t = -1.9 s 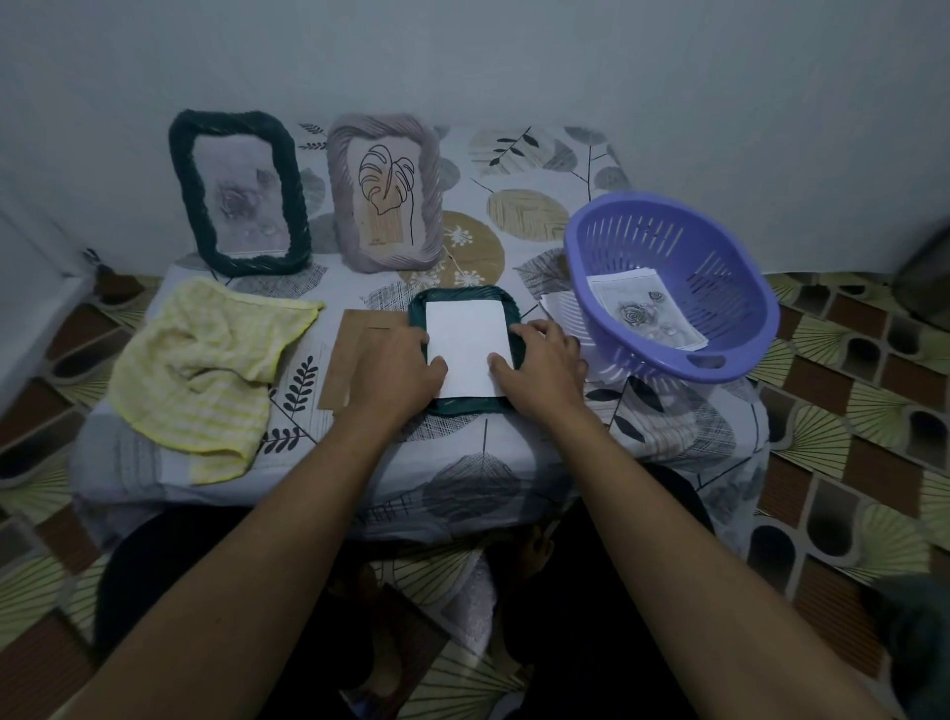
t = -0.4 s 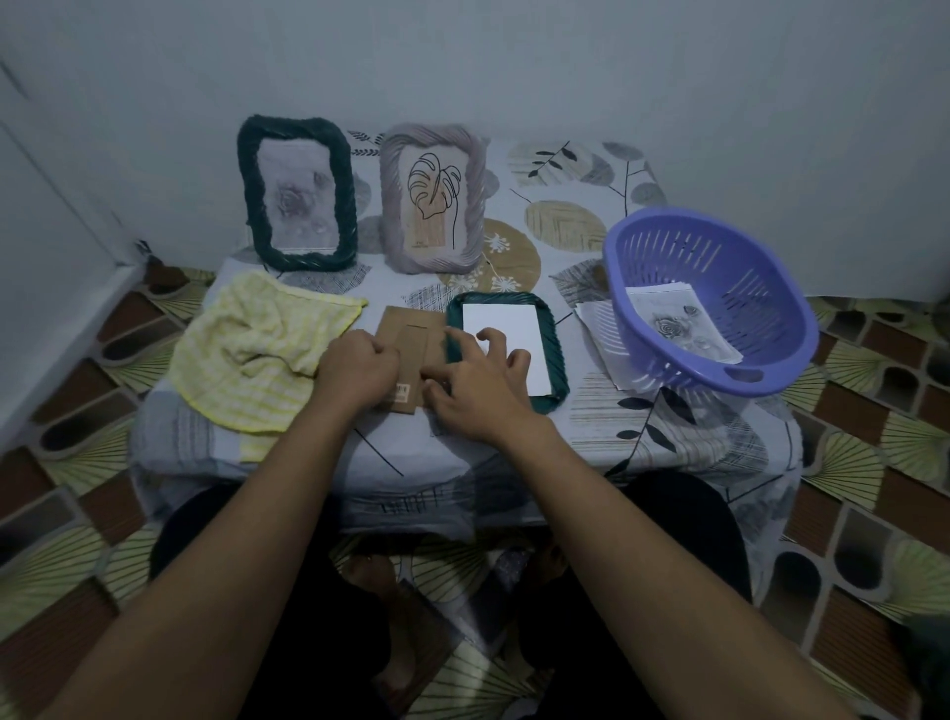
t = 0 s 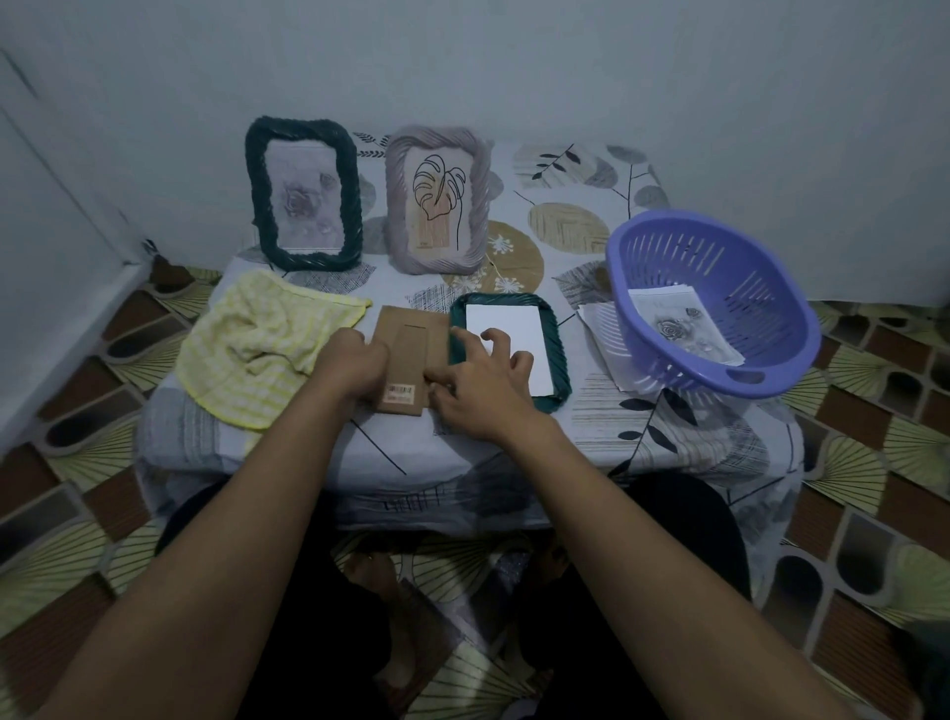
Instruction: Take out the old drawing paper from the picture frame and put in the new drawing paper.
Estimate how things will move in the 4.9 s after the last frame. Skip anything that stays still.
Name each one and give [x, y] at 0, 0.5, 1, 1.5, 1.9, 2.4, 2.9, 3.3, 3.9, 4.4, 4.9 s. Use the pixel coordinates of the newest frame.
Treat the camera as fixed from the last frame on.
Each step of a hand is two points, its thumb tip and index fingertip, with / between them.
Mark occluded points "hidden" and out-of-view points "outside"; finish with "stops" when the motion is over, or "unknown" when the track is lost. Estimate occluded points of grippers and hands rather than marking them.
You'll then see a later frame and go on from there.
brown cardboard frame backing: [408, 358] [392, 321] [488, 316] [512, 332] [508, 345] stops
left hand: [375, 347]/[372, 355] [353, 319]/[362, 306] [455, 312]/[455, 295] [488, 328]/[475, 324] [485, 338]/[471, 336] [484, 346]/[467, 338] [486, 339]/[465, 333] [489, 335]/[467, 334] [483, 332]/[465, 322] [475, 296]/[472, 295] [467, 292]/[464, 288]
right hand: [434, 380]/[423, 376] [448, 345]/[455, 312] [547, 315]/[541, 303] [550, 344]/[553, 340] [544, 355]/[548, 351] [542, 360]/[548, 352] [541, 351]/[549, 344] [538, 338]/[548, 319] [510, 346]/[524, 311] stops

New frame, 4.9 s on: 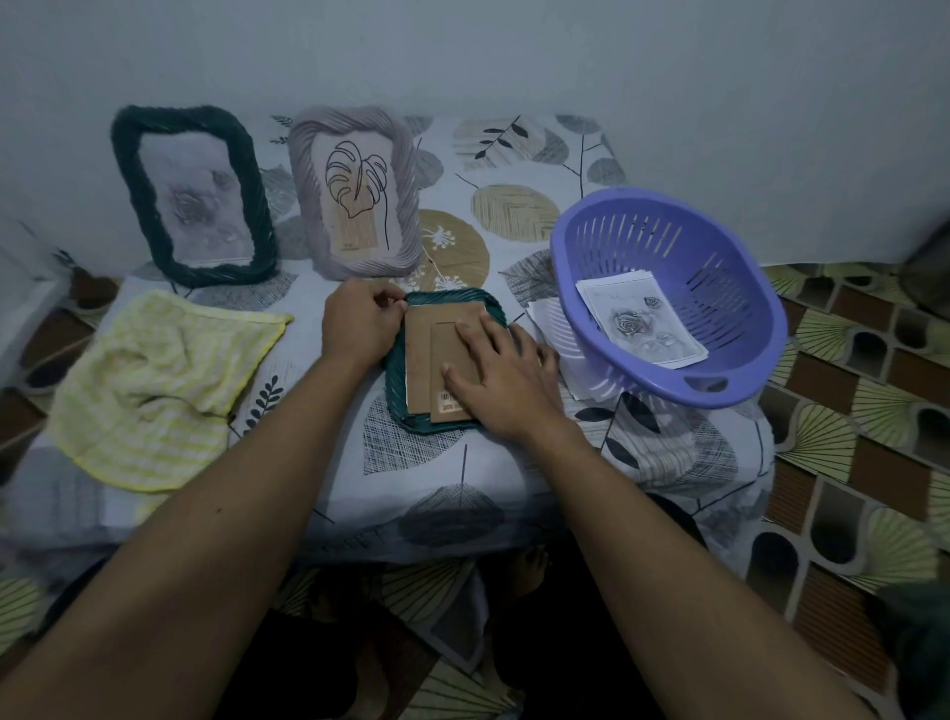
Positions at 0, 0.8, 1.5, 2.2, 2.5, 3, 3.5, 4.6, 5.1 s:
left hand: [400, 299]/[398, 294] [392, 294]/[403, 295] [446, 378]/[385, 319] [446, 378]/[384, 319] [446, 377]/[385, 319] [446, 379]/[384, 320] [445, 378]/[383, 319] [415, 429]/[414, 393] [419, 413]/[417, 402]
right hand: [447, 360]/[462, 317] [447, 362]/[462, 318] [468, 337]/[458, 322] [474, 311]/[491, 303] [472, 312]/[493, 299] [475, 310]/[489, 301] [484, 314]/[488, 299] [466, 367]/[459, 338] [465, 368]/[459, 339]

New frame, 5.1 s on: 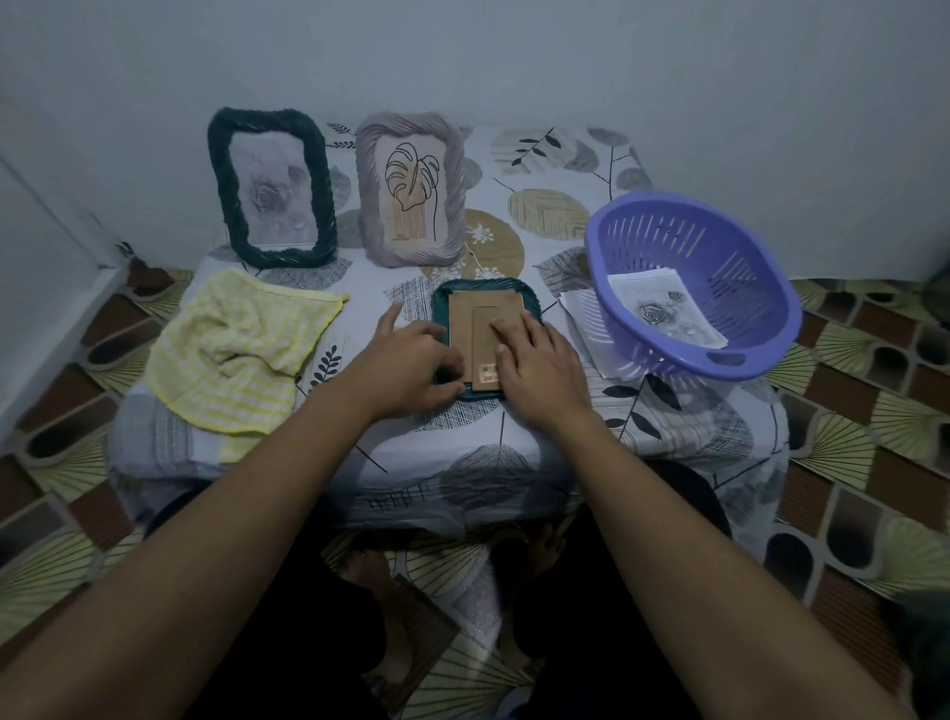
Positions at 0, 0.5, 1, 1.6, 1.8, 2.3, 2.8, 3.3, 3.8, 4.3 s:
left hand: [462, 381]/[460, 373] [462, 380]/[456, 375] [465, 363]/[468, 353] [477, 348]/[430, 305] [477, 347]/[431, 305] [477, 345]/[433, 308] [477, 346]/[431, 306] [477, 346]/[431, 307] [477, 346]/[431, 306] [478, 345]/[437, 315]
right hand: [504, 344]/[498, 320] [504, 343]/[499, 318] [504, 344]/[499, 319] [506, 347]/[494, 323] [527, 354]/[517, 333] [528, 368]/[547, 361] [538, 371]/[545, 368] [543, 369]/[537, 366] [538, 375]/[530, 366] [560, 348]/[547, 332]

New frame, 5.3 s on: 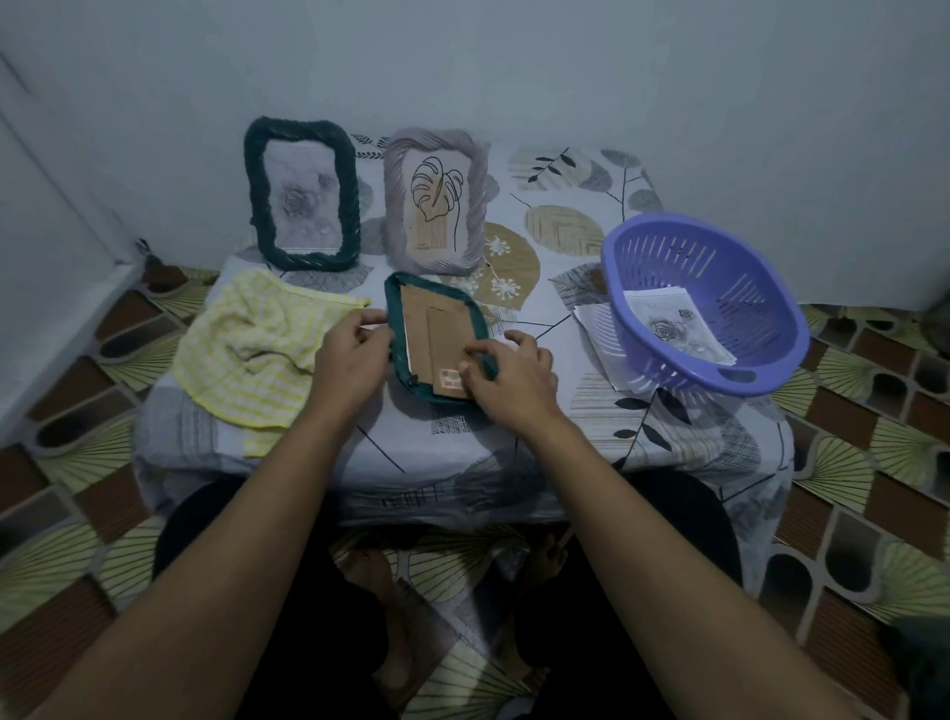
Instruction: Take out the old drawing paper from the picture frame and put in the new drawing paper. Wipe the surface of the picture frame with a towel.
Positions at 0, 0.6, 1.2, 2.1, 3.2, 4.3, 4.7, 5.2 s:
green picture frame with cat drawing: [439, 338] [462, 330] [483, 340] [440, 315] [483, 305] [420, 316] [472, 286] [446, 298]
yellow striped towel: [263, 349] [263, 349] [260, 348] [330, 372] [360, 361] [339, 331] [382, 340] [391, 326]
left hand: [387, 331]/[397, 321] [470, 283]/[458, 273] [371, 349]/[332, 310] [450, 355]/[438, 295] [457, 380]/[490, 353] [399, 269]/[373, 209] [442, 364]/[457, 305] [457, 327]/[440, 261]
right hand: [462, 361]/[469, 344] [486, 286]/[474, 272] [509, 294]/[495, 288] [488, 291]/[473, 268] [534, 281]/[520, 263] [474, 292]/[447, 283] [522, 264]/[493, 262] [488, 281]/[462, 277]

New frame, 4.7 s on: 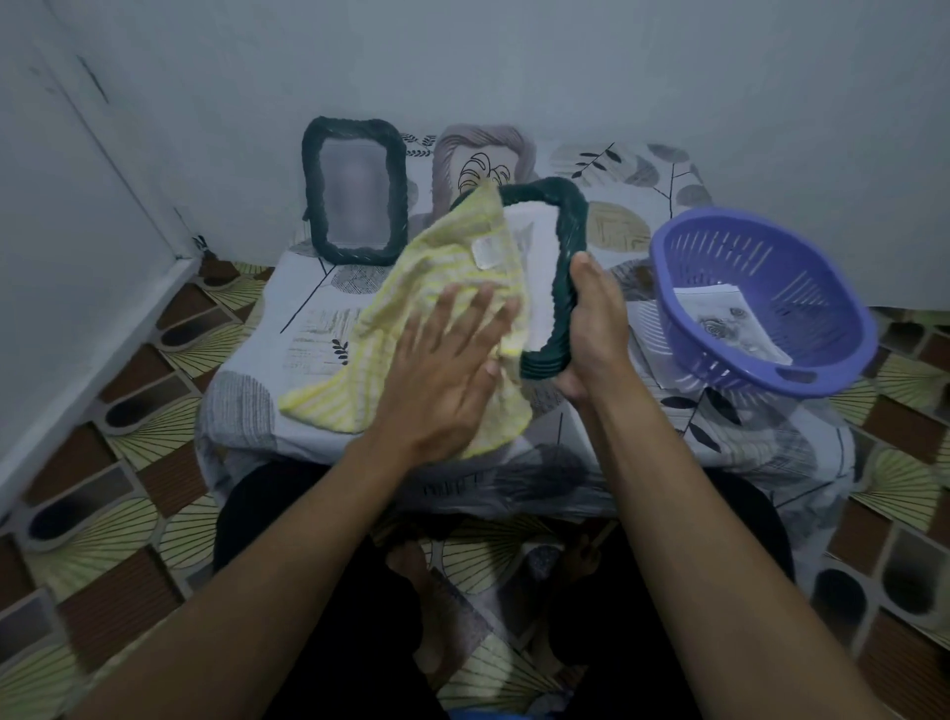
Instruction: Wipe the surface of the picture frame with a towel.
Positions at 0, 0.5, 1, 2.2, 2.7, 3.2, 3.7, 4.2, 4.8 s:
green picture frame with cat drawing: [520, 279] [494, 290] [475, 320] [472, 328] [466, 339] [459, 344] [504, 315] [474, 348] [479, 332]
yellow striped towel: [433, 330] [441, 317] [421, 313] [399, 370] [429, 362] [391, 386] [424, 366] [414, 362] [426, 369]
left hand: [490, 355]/[505, 297] [506, 318]/[489, 253] [455, 265]/[421, 219] [369, 266]/[379, 296] [523, 339]/[499, 274] [406, 275]/[409, 270] [491, 320]/[486, 266] [516, 282]/[528, 258] [514, 348]/[495, 284]
right hand: [571, 257]/[541, 255] [537, 274]/[511, 270] [525, 292]/[495, 282] [573, 290]/[523, 295] [548, 286]/[504, 298] [532, 262]/[502, 319] [604, 262]/[554, 275] [535, 283]/[500, 289] [567, 281]/[517, 300]

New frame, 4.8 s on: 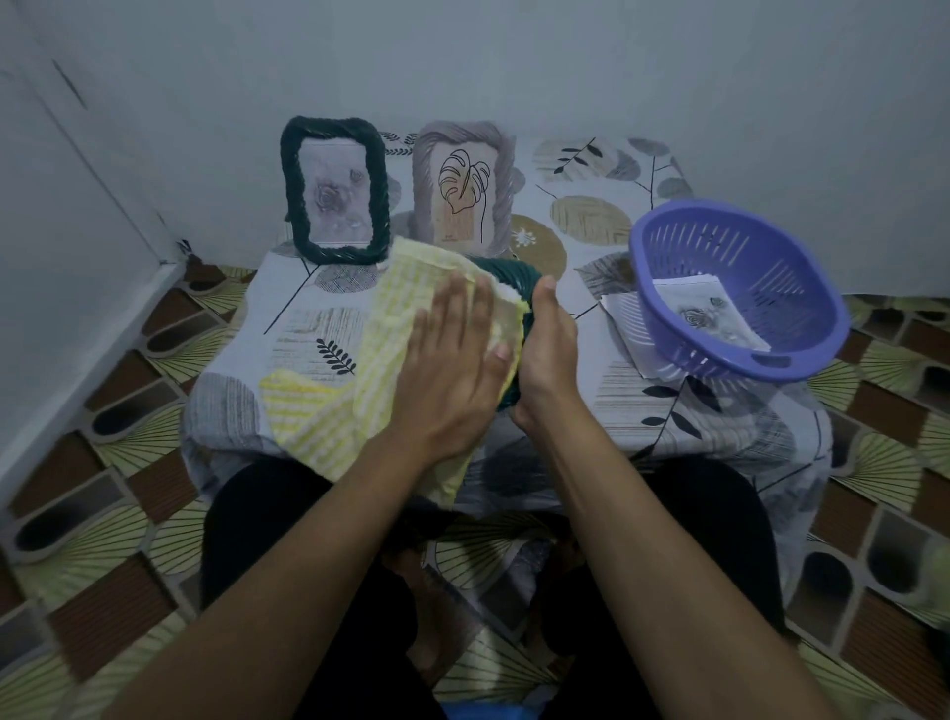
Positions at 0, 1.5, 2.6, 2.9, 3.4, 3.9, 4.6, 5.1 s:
green picture frame with cat drawing: [460, 327] [521, 295] [455, 330] [498, 293] [468, 322] [462, 341] [543, 280] [501, 291]
yellow striped towel: [408, 364] [399, 387] [383, 365] [422, 365] [409, 354] [406, 369] [410, 388] [416, 383]
left hand: [494, 341]/[475, 279] [484, 344]/[452, 289] [449, 270]/[411, 220] [525, 354]/[530, 286] [497, 284]/[466, 228] [500, 257]/[465, 199] [509, 339]/[467, 284] [542, 358]/[531, 288]
right hand: [545, 273]/[498, 294] [579, 267]/[527, 263] [512, 290]/[459, 290] [552, 262]/[493, 267] [514, 277]/[461, 286] [512, 292]/[470, 300] [607, 243]/[559, 238] [557, 271]/[513, 283]

